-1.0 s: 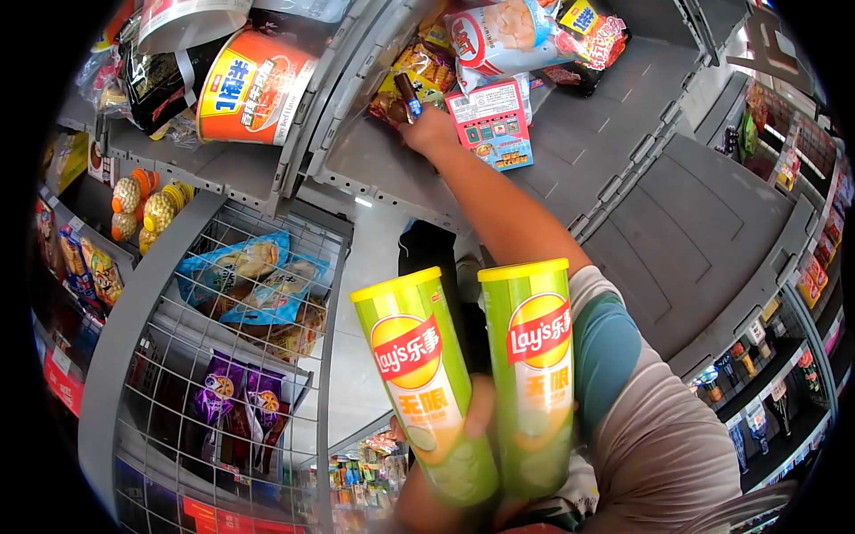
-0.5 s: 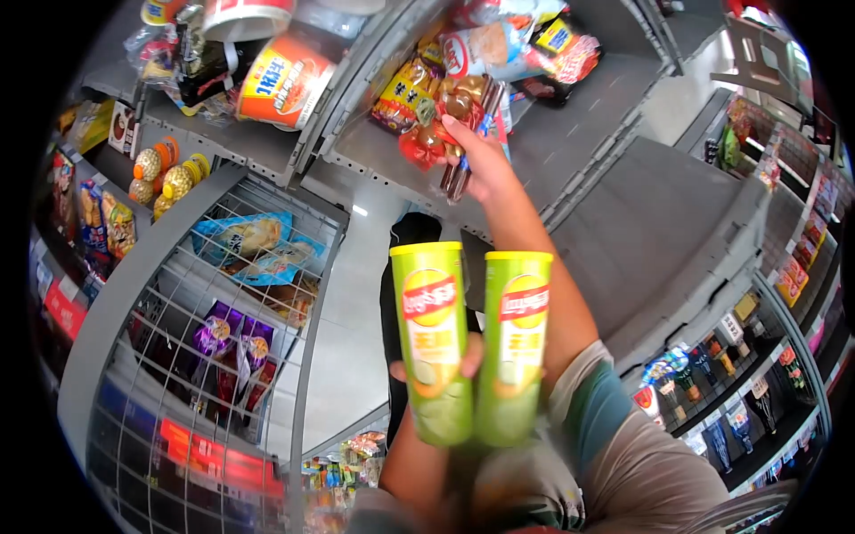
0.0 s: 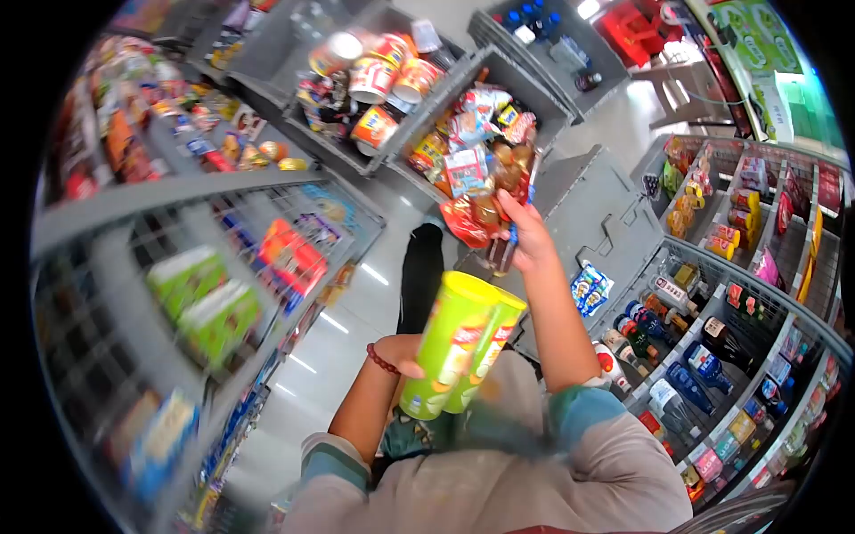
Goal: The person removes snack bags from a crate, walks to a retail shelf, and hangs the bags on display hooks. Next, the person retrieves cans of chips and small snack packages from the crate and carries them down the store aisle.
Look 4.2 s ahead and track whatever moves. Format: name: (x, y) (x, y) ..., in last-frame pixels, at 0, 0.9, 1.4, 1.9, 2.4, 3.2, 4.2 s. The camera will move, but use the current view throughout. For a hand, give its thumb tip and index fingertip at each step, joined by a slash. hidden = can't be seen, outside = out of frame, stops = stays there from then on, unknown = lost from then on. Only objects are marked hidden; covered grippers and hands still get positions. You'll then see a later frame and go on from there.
green Lay's chip can: (446, 344) outside outside outside outside outside outside
green Lay's chip can: (486, 350) outside outside outside outside outside outside
bunch of small red and brown snack packs: (492, 207) (305, 533) outside outside outside (233, 533) outside
left hand: (421, 379)/(465, 364) outside outside outside outside outside outside
right hand: (503, 193)/(495, 190) outside/(303, 527) outside/(264, 533) outside outside outside/(234, 531) outside

